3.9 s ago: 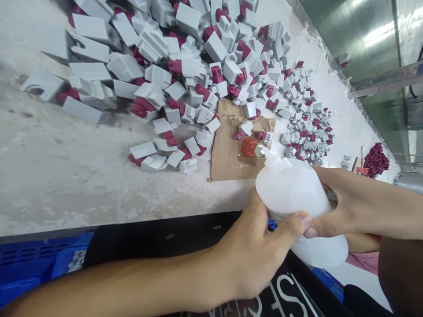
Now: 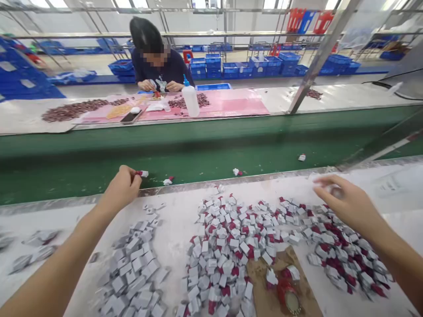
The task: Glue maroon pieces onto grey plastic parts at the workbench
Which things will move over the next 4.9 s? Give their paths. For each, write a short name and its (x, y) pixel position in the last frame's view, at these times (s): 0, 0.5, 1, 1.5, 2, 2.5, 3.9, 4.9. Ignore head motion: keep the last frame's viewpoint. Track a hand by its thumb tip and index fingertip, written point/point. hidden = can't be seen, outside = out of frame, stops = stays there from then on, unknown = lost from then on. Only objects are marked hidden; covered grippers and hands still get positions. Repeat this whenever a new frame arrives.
grey part with maroon piece: (169, 180) (156, 175) (162, 166) hidden hidden hidden hidden hidden
grey part with maroon piece: (237, 172) (237, 172) (219, 168) hidden hidden hidden hidden hidden
grey and maroon assembly: hidden hidden hidden hidden hidden (249, 171) (155, 292) (155, 292)
grey and maroon assembly: hidden hidden hidden hidden hidden (268, 172) (217, 233) (217, 233)
left hand: (142, 174)/(135, 171) (165, 178)/(160, 169) (173, 162)/(166, 168) (329, 226)/(322, 220) (261, 206)/(260, 200) (238, 169)/(235, 168) (255, 211)/(252, 202) outside
right hand: (313, 186)/(312, 187) (279, 156)/(274, 157) (216, 172)/(219, 164) (313, 194)/(310, 197) (288, 199)/(275, 194) (254, 170)/(256, 164) (335, 240)/(320, 231) outside

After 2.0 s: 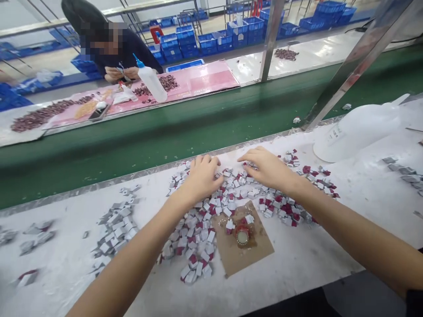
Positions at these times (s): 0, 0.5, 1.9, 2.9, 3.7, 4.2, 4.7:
grey and maroon assembly: hidden (201, 144) (89, 239) stops
grey and maroon assembly: hidden (225, 144) (155, 197) stops
grey part with maroon piece: hidden hidden hidden (271, 310) (262, 255) (255, 246) (254, 247)
small grey plastic part: hidden hidden hidden hidden (127, 295) (169, 298) (211, 300)
left hand: (222, 175)/(222, 170) (202, 146)/(201, 146) (213, 180)/(214, 173) (269, 316)/(274, 312) (135, 284)/(132, 281) (201, 303)/(211, 298) (212, 305)/(215, 291)
right hand: (243, 164)/(235, 162) (219, 145)/(222, 140) (279, 190)/(271, 186) outside/(266, 304) (269, 259)/(261, 250) (261, 247)/(251, 244) (262, 248)/(251, 245)

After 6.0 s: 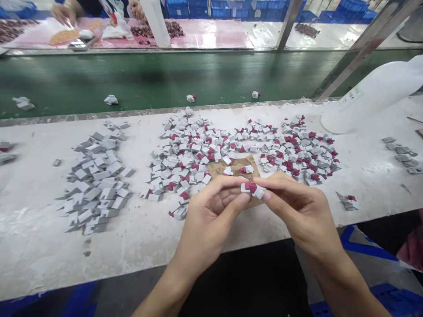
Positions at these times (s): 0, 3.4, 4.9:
grey part with maroon piece: (256, 189) (249, 155) (178, 66)
right hand: (259, 191)/(251, 180) (255, 163)/(251, 149) (238, 123)/(239, 115)

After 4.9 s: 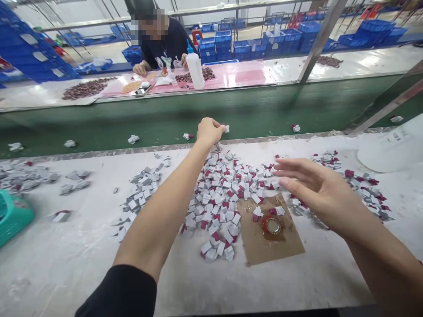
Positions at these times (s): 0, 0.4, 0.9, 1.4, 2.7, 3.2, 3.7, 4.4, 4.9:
grey part with maroon piece: (225, 129) (110, 140) stops
grey part with maroon piece: (188, 137) (199, 149) (223, 175) (272, 232) (293, 233) (283, 233) (290, 231) (293, 229) (297, 232)
small grey plastic part: hidden hidden hidden hidden (175, 209) (230, 225) (249, 220) (260, 227) (265, 230)
left hand: (224, 129)/(222, 129) (198, 132)/(190, 130) (179, 135)/(172, 133) (291, 234)/(269, 235) (181, 212)/(176, 205) (238, 229)/(232, 216) (258, 227)/(255, 216) (266, 217)/(266, 221) (279, 235)/(269, 221)
right hand: (276, 174)/(273, 160) (313, 174)/(308, 170) (303, 210)/(293, 203) (274, 247)/(270, 236) (294, 235)/(291, 227) (290, 233)/(285, 227) (289, 228)/(289, 218) (291, 221)/(288, 212) (292, 223)/(290, 213)

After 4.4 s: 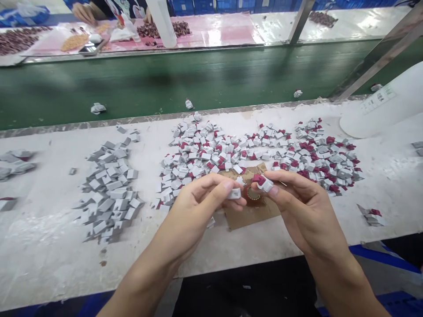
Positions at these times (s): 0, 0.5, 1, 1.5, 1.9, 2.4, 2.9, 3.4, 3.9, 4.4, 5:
grey part with maroon piece: (262, 182) (263, 180) (262, 189) (262, 192) (258, 156) (159, 88) (132, 81) stops
small grey plastic part: (234, 193) (240, 195) (240, 187) (245, 191) (240, 168) hidden hidden hidden hidden hidden hidden
grey and maroon assembly: hidden hidden hidden hidden hidden hidden (199, 107) (214, 72) stops
grey part with maroon piece: (189, 104) (189, 104) (189, 104) (189, 104) (189, 104) (184, 94) (181, 89) (179, 85) hidden hidden hidden
left hand: (241, 181)/(242, 187) (254, 199)/(245, 187) (251, 192)/(246, 184) (256, 196)/(256, 189) (248, 173)/(252, 168) (165, 104)/(160, 102) (138, 102)/(126, 97) (184, 86)/(181, 77) (252, 110)/(257, 102) (244, 106)/(252, 101) (259, 96)/(260, 95)
right hand: (267, 183)/(264, 175) (267, 184)/(265, 174) (264, 189)/(261, 181) (257, 197)/(256, 189) (254, 173)/(248, 168) (243, 98)/(240, 92) (203, 129)/(203, 127) (219, 84)/(221, 86) (273, 101)/(270, 103) (260, 117)/(265, 119) (285, 97)/(284, 96)

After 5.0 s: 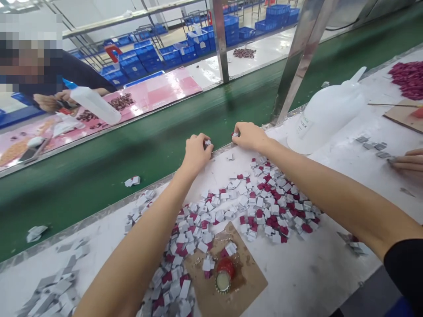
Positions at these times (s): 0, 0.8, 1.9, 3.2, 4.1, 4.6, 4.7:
grey and maroon assembly: hidden hidden hidden (180, 156) (159, 161) stops
grey part with maroon piece: hidden hidden hidden hidden (265, 265) outside outside
left hand: (210, 147)/(212, 144) (188, 170)/(184, 159) (210, 208)/(213, 197) (176, 163)/(171, 161) outside outside outside
right hand: (235, 139)/(234, 136) (272, 174)/(272, 170) (219, 163)/(221, 163) (261, 172)/(263, 177) (250, 281)/(256, 246) outside outside

